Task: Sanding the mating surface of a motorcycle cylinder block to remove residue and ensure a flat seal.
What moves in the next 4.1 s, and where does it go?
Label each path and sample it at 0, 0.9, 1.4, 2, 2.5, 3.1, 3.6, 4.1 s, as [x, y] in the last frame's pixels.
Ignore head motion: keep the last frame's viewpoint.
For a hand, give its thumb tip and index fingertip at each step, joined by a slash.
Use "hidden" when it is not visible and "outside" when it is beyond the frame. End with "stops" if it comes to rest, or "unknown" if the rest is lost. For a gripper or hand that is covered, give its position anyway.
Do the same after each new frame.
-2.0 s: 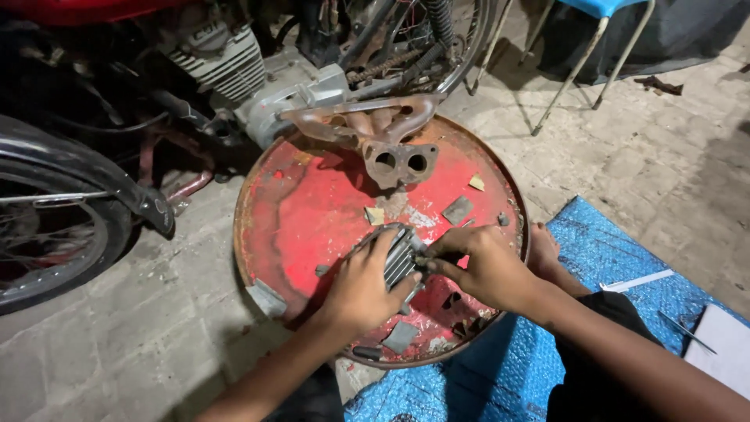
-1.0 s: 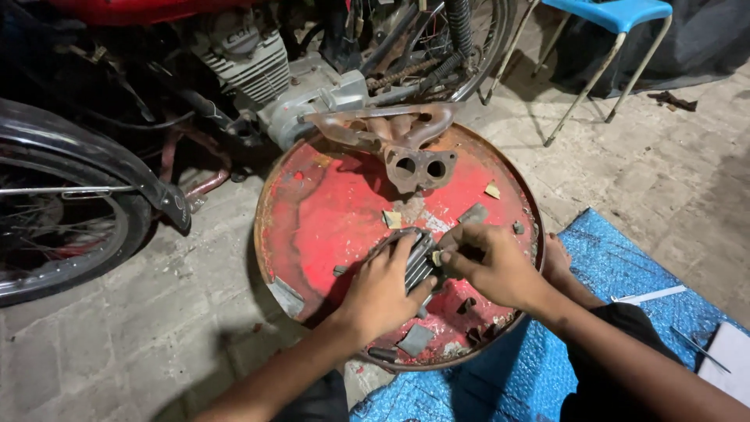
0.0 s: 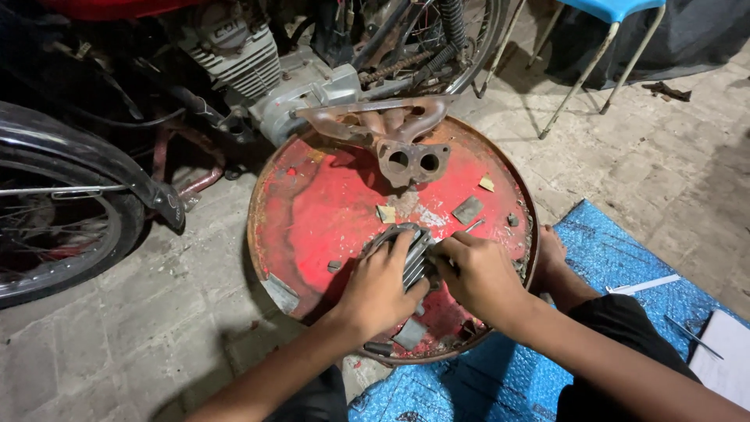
small folded sandpaper piece: [430, 253] [433, 253] [434, 255] [435, 256] [430, 271] [436, 258] [434, 262] hidden
right hand: [439, 261]/[439, 258] [445, 258]/[436, 256] [449, 260]/[444, 264] [441, 269]/[443, 270] [433, 278]/[428, 273] [442, 261]/[443, 262] stops

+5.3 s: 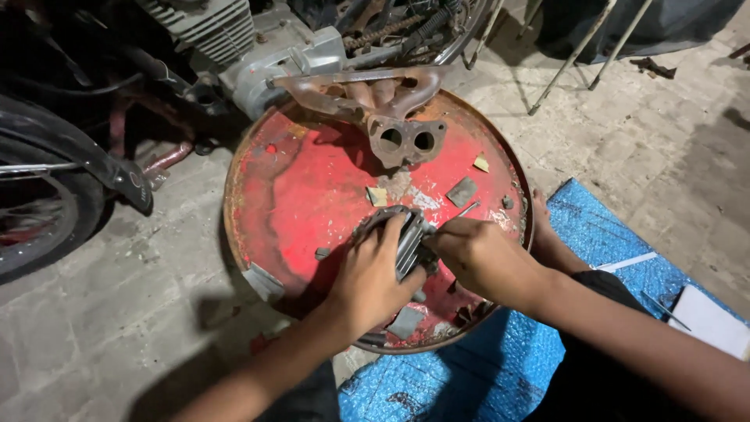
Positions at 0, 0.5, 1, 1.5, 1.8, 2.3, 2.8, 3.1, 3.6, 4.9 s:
finned aluminium cylinder block: [398, 240] [394, 240] [404, 245] [401, 243] [407, 245] [407, 244] [409, 244] stops
left hand: [419, 269]/[404, 217] [412, 275]/[398, 214] [431, 273]/[415, 218] [426, 272]/[417, 213] [432, 272]/[419, 216] [426, 271]/[418, 217] [429, 277]/[419, 217] [422, 279]/[416, 222] [426, 277]/[414, 224] [427, 290]/[414, 217]
right hand: [442, 244]/[439, 253] [434, 246]/[439, 254] [435, 247]/[437, 249] [443, 250]/[451, 256] [443, 252]/[441, 261] [446, 265]/[439, 262] [440, 266]/[437, 266] [431, 276]/[430, 270] [440, 258]/[439, 259] [436, 282]/[425, 276]

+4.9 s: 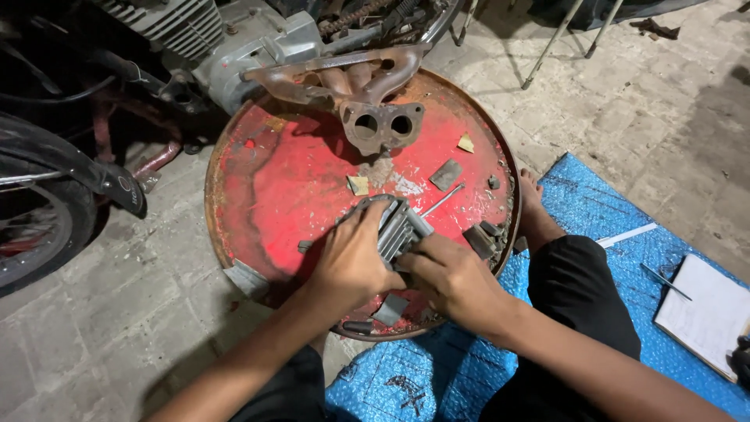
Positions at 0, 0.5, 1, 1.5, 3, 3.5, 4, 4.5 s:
finned aluminium cylinder block: [388, 232] [386, 236] [390, 227] [369, 216] [361, 222] [368, 226] [356, 231] [367, 214]
left hand: [403, 275]/[389, 203] [410, 285]/[391, 210] [406, 267]/[383, 198] [366, 209]/[362, 197] [375, 264]/[341, 191] [371, 258]/[345, 197] [359, 258]/[334, 199] [364, 254]/[351, 188]
right hand: [412, 267]/[400, 261] [422, 250]/[414, 247] [468, 201]/[461, 195] [445, 184]/[443, 188] [480, 231]/[489, 226] [560, 217]/[552, 224] [549, 198]/[533, 171] [457, 237]/[460, 232]

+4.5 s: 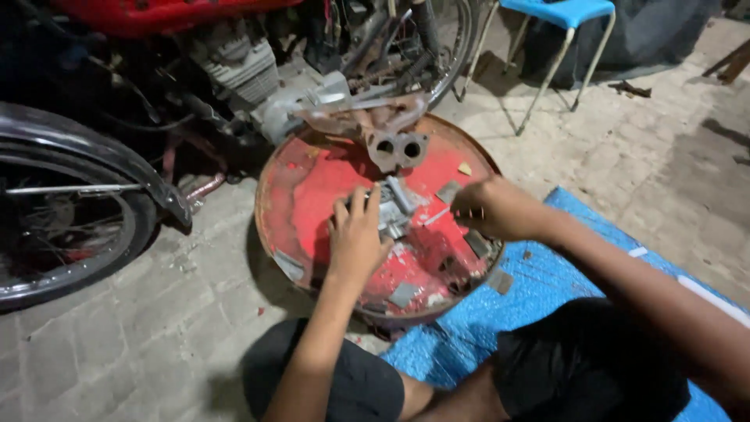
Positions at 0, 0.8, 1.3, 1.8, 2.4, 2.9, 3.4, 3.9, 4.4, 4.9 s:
finned aluminium cylinder block: [388, 209] [390, 202] [387, 203] [392, 204] [374, 213] [365, 216] [365, 219] [361, 218] [379, 210] [378, 209]
small folded sandpaper piece: hidden [422, 213] hidden hidden [441, 250] [413, 256] [399, 248] [398, 244] [431, 221] [410, 194]
left hand: [384, 241]/[376, 188] [397, 233]/[372, 176] [387, 238]/[385, 176] [395, 235]/[381, 173] [375, 236]/[355, 197] [378, 230]/[344, 209] [375, 231]/[343, 208] [378, 232]/[341, 206] [411, 221]/[375, 177] [410, 223]/[377, 181]
right hand: [457, 222]/[459, 218] [423, 212]/[425, 211] [396, 204]/[399, 212] [406, 205]/[411, 209] [441, 247]/[442, 246] [416, 256]/[414, 256] [407, 249]/[400, 240] [408, 243]/[401, 240] [436, 219]/[433, 215] [416, 186]/[418, 194]

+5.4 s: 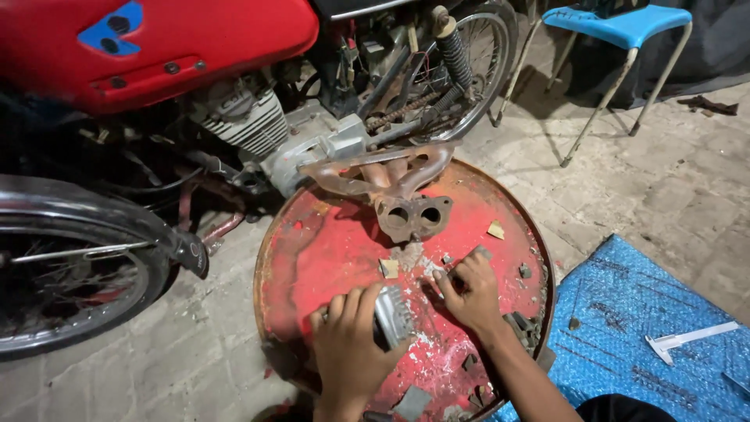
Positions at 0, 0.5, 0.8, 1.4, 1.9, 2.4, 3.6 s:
finned aluminium cylinder block: [386, 316] [418, 323] [410, 313] [392, 301] stops
thin metal scraper blade: hidden hidden hidden hidden hidden [452, 305] [471, 326]
left hand: [414, 338]/[380, 289] [441, 347]/[396, 308] [429, 339]/[380, 299] [409, 322]/[359, 287] [374, 330]/[342, 289] [365, 328]/[347, 287] [398, 322]/[356, 282]
right hand: [438, 271]/[454, 285] [449, 266]/[467, 288] [456, 260]/[469, 285] [453, 263]/[465, 289] [457, 264]/[453, 264] [471, 299]/[464, 301] [466, 327]/[471, 329]

